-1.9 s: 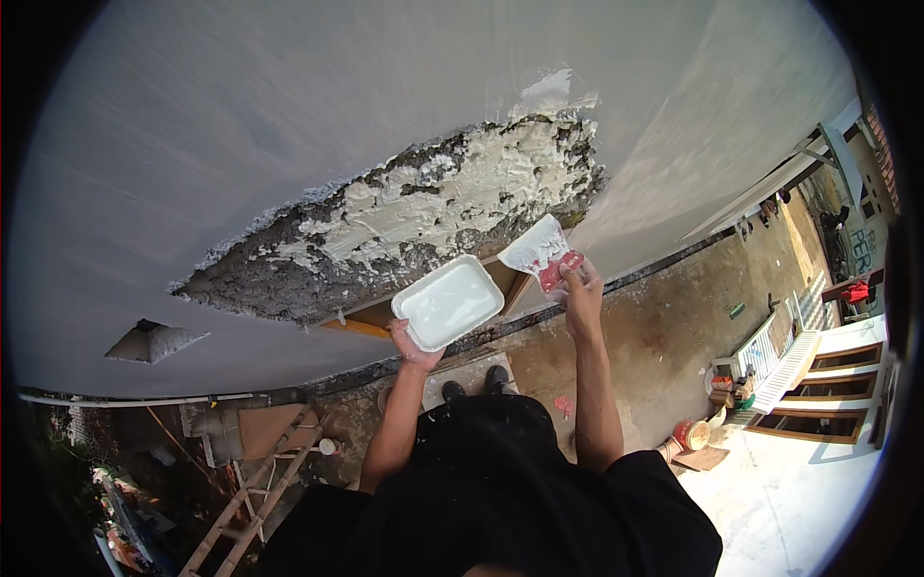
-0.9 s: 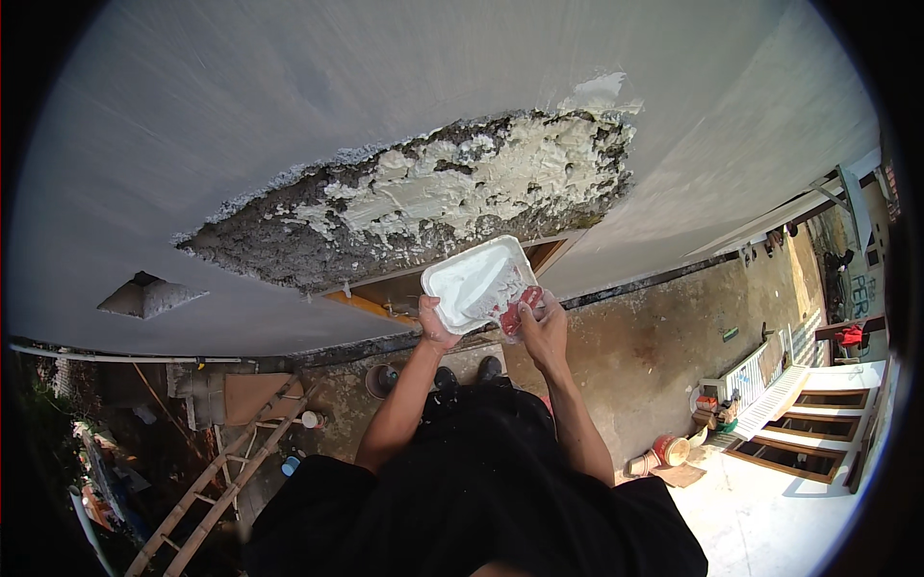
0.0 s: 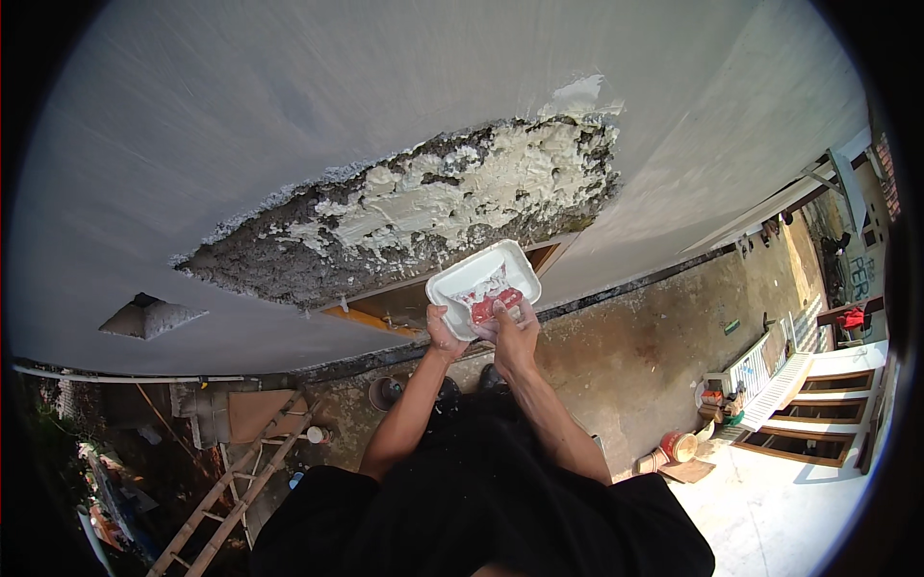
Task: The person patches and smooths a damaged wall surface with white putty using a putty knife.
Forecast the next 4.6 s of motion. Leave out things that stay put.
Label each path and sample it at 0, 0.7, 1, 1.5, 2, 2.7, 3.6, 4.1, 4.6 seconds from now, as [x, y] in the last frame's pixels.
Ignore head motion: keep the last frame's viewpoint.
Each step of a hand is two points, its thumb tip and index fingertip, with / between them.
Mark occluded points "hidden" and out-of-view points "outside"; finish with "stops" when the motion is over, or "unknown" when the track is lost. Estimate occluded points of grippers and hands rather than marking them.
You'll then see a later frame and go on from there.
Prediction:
white plastic putty tray: [484, 288] [485, 281] [488, 278] [502, 267] [521, 254] [508, 271] [453, 287] stops
putty knife with red handle: [488, 296] [501, 289] [517, 283] [537, 275] [570, 244] [588, 185] [560, 240] [560, 230] [555, 218]
left hand: [442, 307]/[467, 277] [444, 297]/[468, 266] [449, 292]/[474, 262] [463, 276]/[489, 249] [483, 254]/[510, 235] [468, 271]/[494, 252] [409, 297]/[437, 271] stops
right hand: [498, 304]/[502, 292] [513, 303]/[518, 290] [531, 299]/[536, 286] [552, 289]/[554, 276] [580, 255]/[581, 246] [608, 180]/[604, 179] [564, 246]/[570, 239] [562, 231]/[565, 225] [553, 212]/[555, 213]

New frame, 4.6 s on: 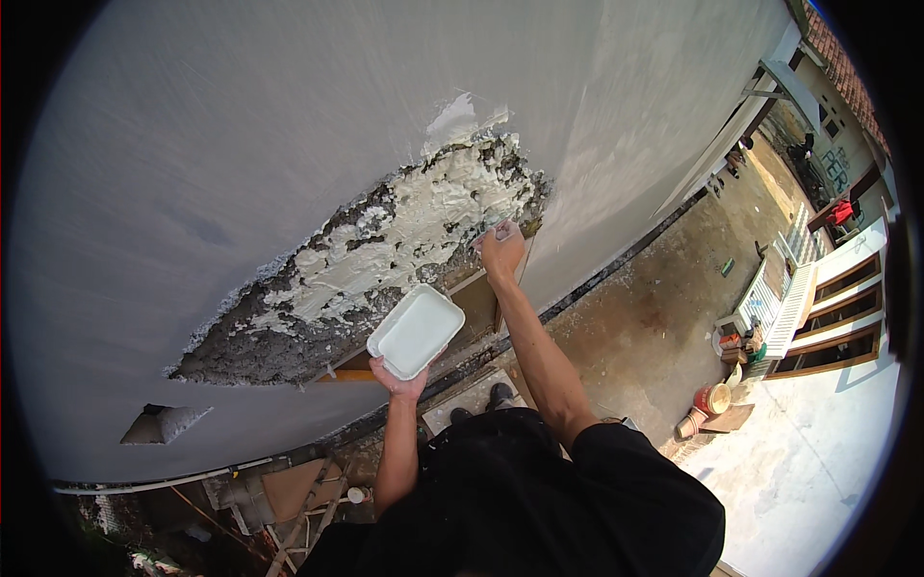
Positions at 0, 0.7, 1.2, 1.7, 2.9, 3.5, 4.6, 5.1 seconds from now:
white plastic putty tray: [416, 332] [413, 336] [427, 330] [436, 332] [449, 329] [436, 327] stops
putty knife with red handle: [494, 235] [482, 271] [482, 320] [472, 305] [423, 338] [492, 314] [460, 326] [478, 321]
left hand: [377, 354]/[397, 321] [375, 360]/[394, 326] [394, 353]/[411, 319] [398, 355]/[417, 319] [407, 348]/[433, 316] [400, 352]/[418, 314] stops
right hand: [489, 230]/[492, 230] [493, 275]/[492, 266] [498, 321]/[498, 311] [497, 317]/[487, 302] [454, 336]/[441, 330] [514, 319]/[511, 315] [477, 324]/[472, 313] [496, 315]/[491, 310]

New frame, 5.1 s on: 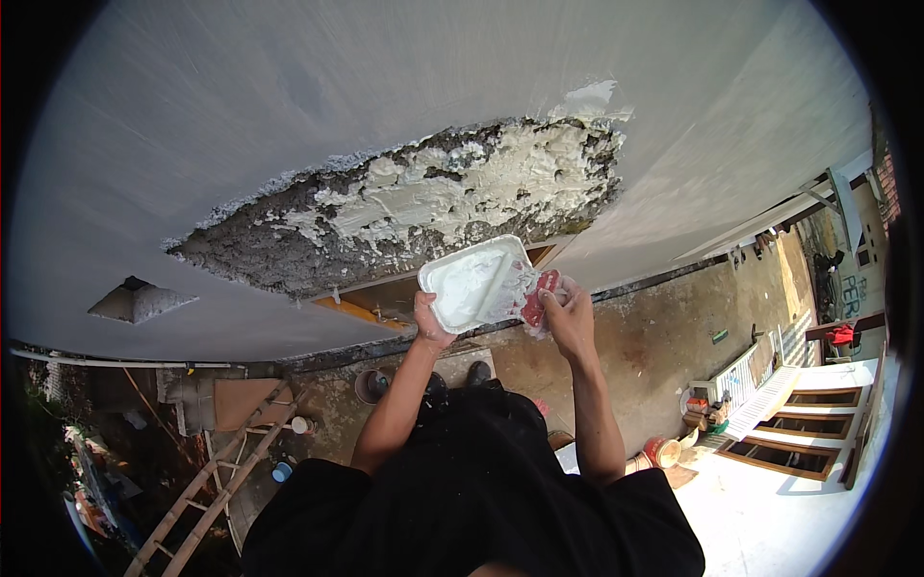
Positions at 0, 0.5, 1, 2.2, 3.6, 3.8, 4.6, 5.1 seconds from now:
white plastic putty tray: [476, 283] [481, 286] [482, 287] [486, 290] stops
putty knife with red handle: [523, 294] [511, 289] [526, 294] [513, 287] [488, 282] [491, 283] [489, 288] [493, 277]
left hand: [431, 295]/[462, 264] [437, 296]/[470, 264] [437, 295]/[468, 267] [442, 293]/[476, 266] [451, 293]/[483, 273] [450, 293]/[485, 272] [448, 294]/[485, 268] [446, 292]/[479, 267]
right hand: [542, 295]/[538, 288] [530, 290]/[521, 286] [547, 290]/[538, 289] [531, 282]/[524, 281] [510, 302]/[493, 291] [511, 309]/[490, 301] [513, 317]/[495, 311] [521, 307]/[496, 294]

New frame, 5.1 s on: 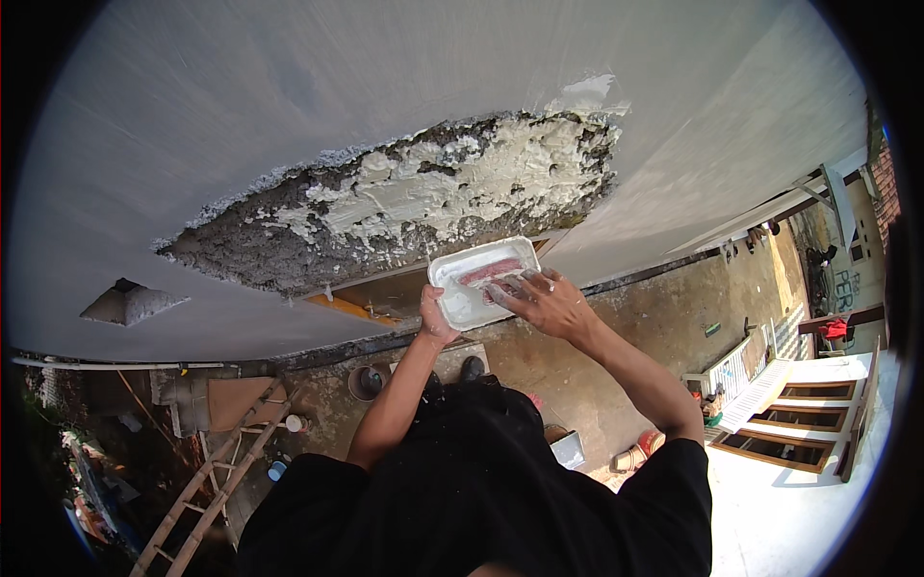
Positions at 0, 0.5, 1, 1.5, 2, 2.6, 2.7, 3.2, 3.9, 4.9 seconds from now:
putty knife with red handle: [488, 273] [488, 273] [493, 263] [515, 262] [538, 266] [514, 286] [512, 287] [514, 286] [496, 291] [485, 277]
left hand: [440, 288]/[473, 263] [436, 288]/[472, 263] [432, 288]/[466, 262] [427, 286]/[456, 257] [424, 287]/[449, 256] [426, 286]/[450, 257] [426, 287]/[450, 257] [429, 288]/[456, 260] stops
right hand: [516, 303]/[491, 291] [526, 302]/[496, 286] [537, 289]/[507, 267] [544, 283]/[530, 264] [550, 284]/[555, 284] [529, 295]/[533, 297] [528, 297]/[532, 297] [529, 295]/[530, 293] [506, 299]/[504, 293] [491, 282]/[493, 276]

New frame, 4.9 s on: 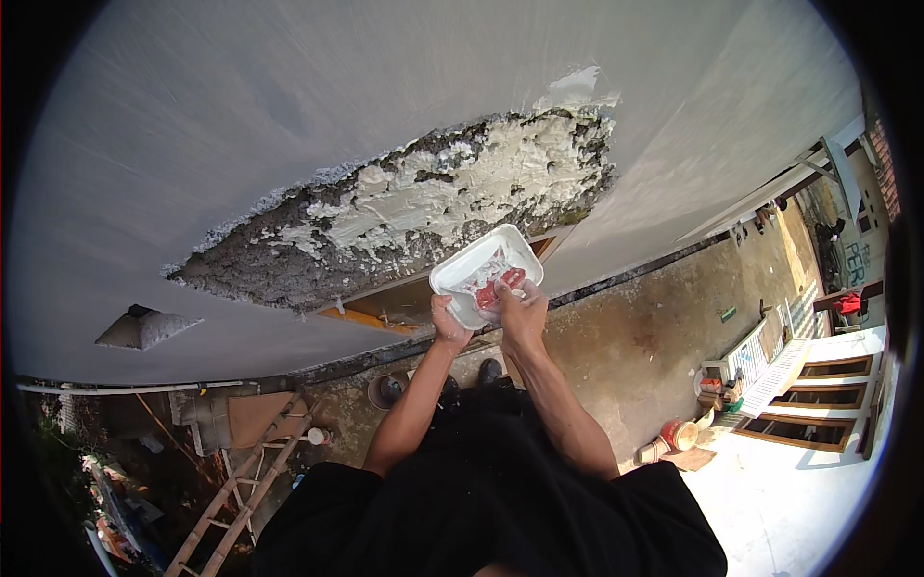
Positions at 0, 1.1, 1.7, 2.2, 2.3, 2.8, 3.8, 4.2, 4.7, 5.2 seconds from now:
white plastic putty tray: [487, 276] [482, 275] [482, 270] [509, 266] [515, 264] [512, 275] [492, 261] [491, 266] [470, 289] [434, 312]
putty knife with red handle: [492, 280] [495, 279] [512, 277] [535, 278] [538, 278] [539, 285] [519, 229] [512, 197] [533, 188] [519, 261]
left hand: [446, 296]/[469, 263] [444, 293]/[460, 261] [441, 282]/[466, 252] [468, 268]/[497, 247] [473, 264]/[502, 245] [478, 275]/[506, 259] [458, 256]/[482, 245] [454, 264]/[478, 250] [430, 294]/[453, 275] [392, 322]/[415, 300]
right hand: [498, 284]/[500, 278] [502, 290]/[504, 279] [523, 289]/[525, 276] [546, 290]/[547, 279] [549, 290]/[550, 279] [548, 296]/[549, 287] [522, 235]/[523, 229] [515, 190]/[519, 191] [543, 192]/[542, 191] [523, 267]/[525, 259]

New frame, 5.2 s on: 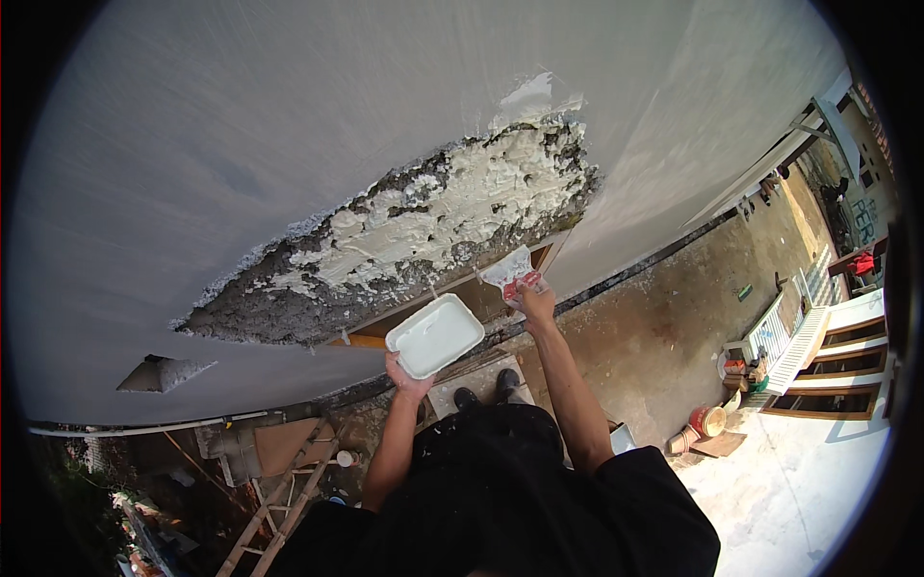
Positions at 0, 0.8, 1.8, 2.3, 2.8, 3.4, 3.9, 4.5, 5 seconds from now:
white plastic putty tray: [435, 336] [426, 344] [416, 339] [442, 320] [461, 307] [463, 303] [471, 305] [473, 305] [488, 288]
putty knife with red handle: [514, 276] [491, 257] [452, 238] [499, 322] [499, 330] [487, 333] [480, 321] [479, 309] [496, 296]
left hand: [394, 350]/[415, 326] [384, 360]/[404, 334] [377, 357]/[395, 331] [402, 337]/[423, 309] [421, 329]/[441, 297] [424, 325]/[440, 293] [433, 325]/[447, 295] [438, 323]/[452, 296] [449, 305]/[465, 275]
right hand: [518, 282]/[519, 272] [488, 257]/[489, 253] [442, 247]/[449, 249] [513, 330]/[509, 323] [512, 338]/[508, 335] [498, 340]/[493, 332] [489, 327]/[487, 318] [485, 317]/[486, 306] [502, 304]/[505, 291]

